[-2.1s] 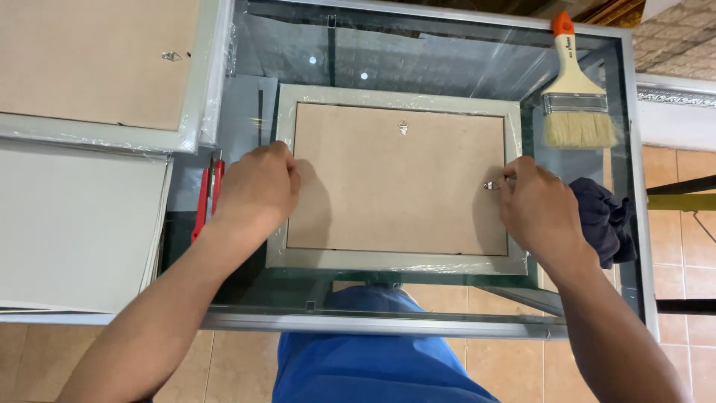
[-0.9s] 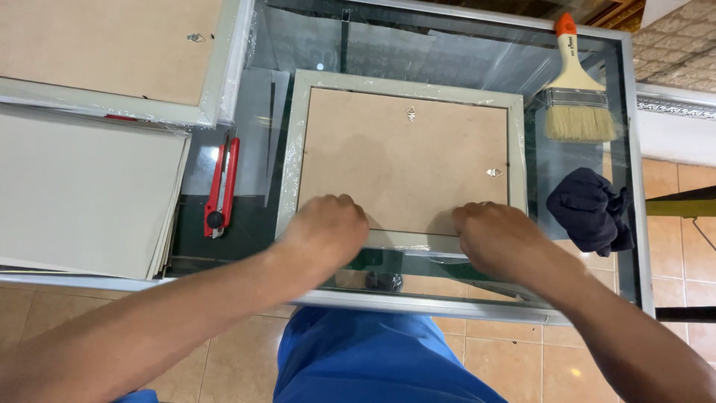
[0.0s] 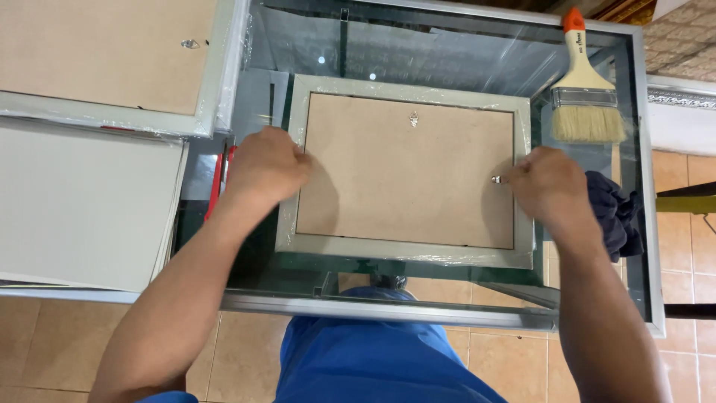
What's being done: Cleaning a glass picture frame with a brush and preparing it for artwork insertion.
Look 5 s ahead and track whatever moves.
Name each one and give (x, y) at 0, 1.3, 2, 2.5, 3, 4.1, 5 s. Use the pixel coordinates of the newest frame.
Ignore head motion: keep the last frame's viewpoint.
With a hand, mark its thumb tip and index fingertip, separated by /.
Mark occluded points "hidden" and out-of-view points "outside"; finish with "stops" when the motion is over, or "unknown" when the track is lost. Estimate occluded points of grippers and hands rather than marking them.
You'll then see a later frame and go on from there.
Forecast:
brown backing board: (408, 170) (408, 170) (402, 182) (416, 187) outside (421, 51) (421, 51)
pale gray picture frame with glass: (408, 171) (408, 171) (408, 171) (408, 171) (408, 171) (402, 193) (408, 196)
left hand: (293, 159)/(290, 166) (331, 96)/(334, 94) (307, 84)/(305, 84) (317, 93)/(311, 94) (320, 97)/(314, 98) (328, 103)/(324, 96) (341, 138)/(333, 128)
right hand: (519, 173)/(526, 180) (487, 107)/(482, 112) (423, 129)/(423, 128) (450, 160)/(445, 144) outside (480, 123)/(490, 106) (484, 163)/(493, 151)

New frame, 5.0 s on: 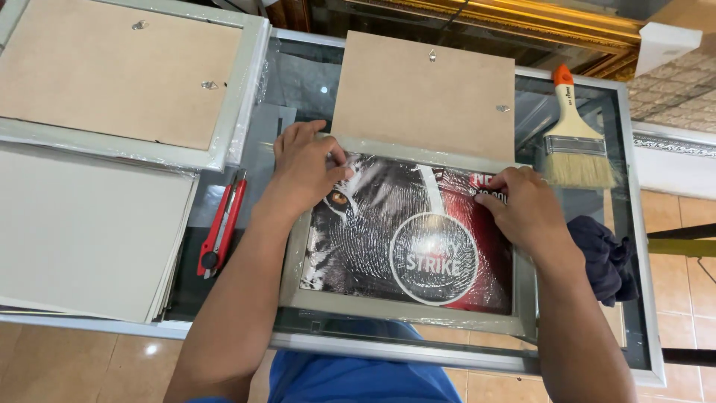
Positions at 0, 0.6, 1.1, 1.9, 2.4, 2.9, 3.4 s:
clear plastic film: (409, 227) (412, 217) (420, 133) (422, 127) (431, 81) (430, 107) (428, 104)
left hand: (347, 175)/(340, 165) (353, 152)/(344, 159) (327, 137)/(303, 74) (375, 155)/(363, 94) (361, 149)/(345, 109) (369, 152)/(355, 116) (366, 152)/(351, 128)
right hand: (485, 202)/(493, 191) (475, 201)/(474, 200) (564, 167)/(550, 123) (485, 213)/(466, 217) (408, 110)/(425, 36) (480, 137)/(502, 104) (489, 157)/(507, 130)

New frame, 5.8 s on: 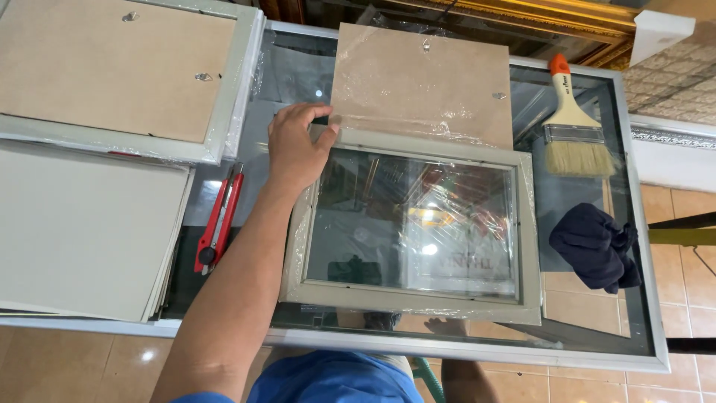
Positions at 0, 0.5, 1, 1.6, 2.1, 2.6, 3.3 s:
paintbrush with orange-tipped handle: (571, 121) (571, 121) (571, 121) (565, 101) (371, 165) (568, 157) (478, 184)
left hand: (335, 129)/(332, 112) (334, 133)/(333, 119) (343, 151)/(336, 133) (341, 144)/(333, 125) (333, 134)/(330, 130) (324, 132)/(324, 132) (327, 133)/(326, 132)

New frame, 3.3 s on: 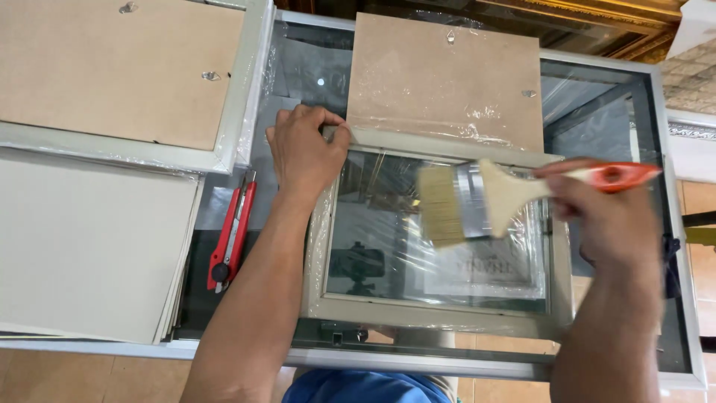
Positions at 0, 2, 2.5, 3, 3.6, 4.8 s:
paintbrush with orange-tipped handle: (512, 193) (421, 233) (561, 236) (627, 232) (503, 216) (468, 208)
right hand: (557, 184)/(548, 173) (470, 235)/(459, 227) (630, 207)/(605, 211) (682, 213)/(666, 219) (562, 226)/(545, 201) (516, 217)/(510, 194)

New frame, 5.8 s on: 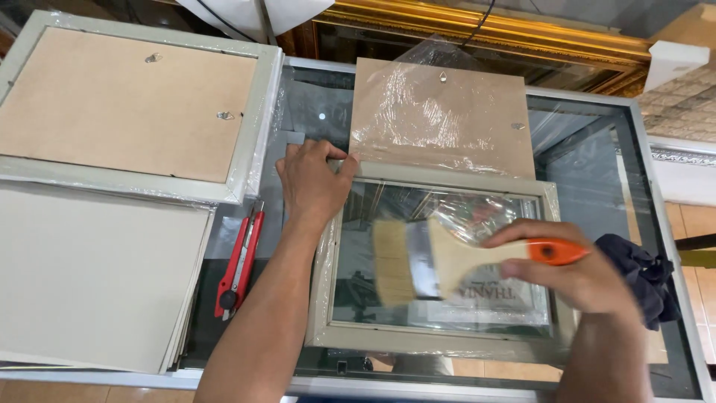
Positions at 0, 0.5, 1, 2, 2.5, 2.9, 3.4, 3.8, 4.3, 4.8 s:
paintbrush with orange-tipped handle: (456, 257) (473, 251) (615, 249) (455, 238) (600, 241) (429, 246) (491, 222) (549, 234) (414, 253) (592, 252)
right hand: (508, 275)/(491, 252) (522, 262)/(506, 239) (688, 250)/(669, 234) (502, 251)/(489, 233) (672, 243)/(658, 226) (475, 277)/(464, 250) (537, 234)/(529, 216) (616, 234)/(597, 214) (458, 281)/(446, 251) (661, 251)/(643, 236)

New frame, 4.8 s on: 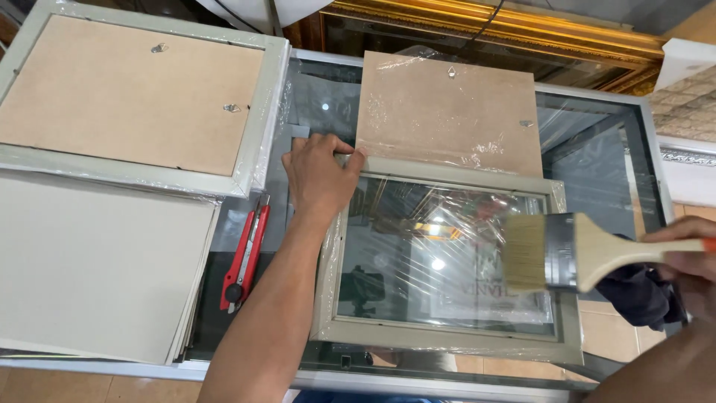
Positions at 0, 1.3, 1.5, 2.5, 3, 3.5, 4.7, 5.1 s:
paintbrush with orange-tipped handle: (600, 252) (571, 255) (615, 252) (500, 224) (612, 248) (446, 241) (565, 237) (451, 244)
right hand: (670, 253)/(652, 237) (633, 261)/(613, 242) (689, 250)/(670, 237) (547, 239)/(537, 219) (683, 250)/(673, 235) (496, 267)/(480, 239) (633, 245)/(616, 227) (498, 264)/(485, 241)

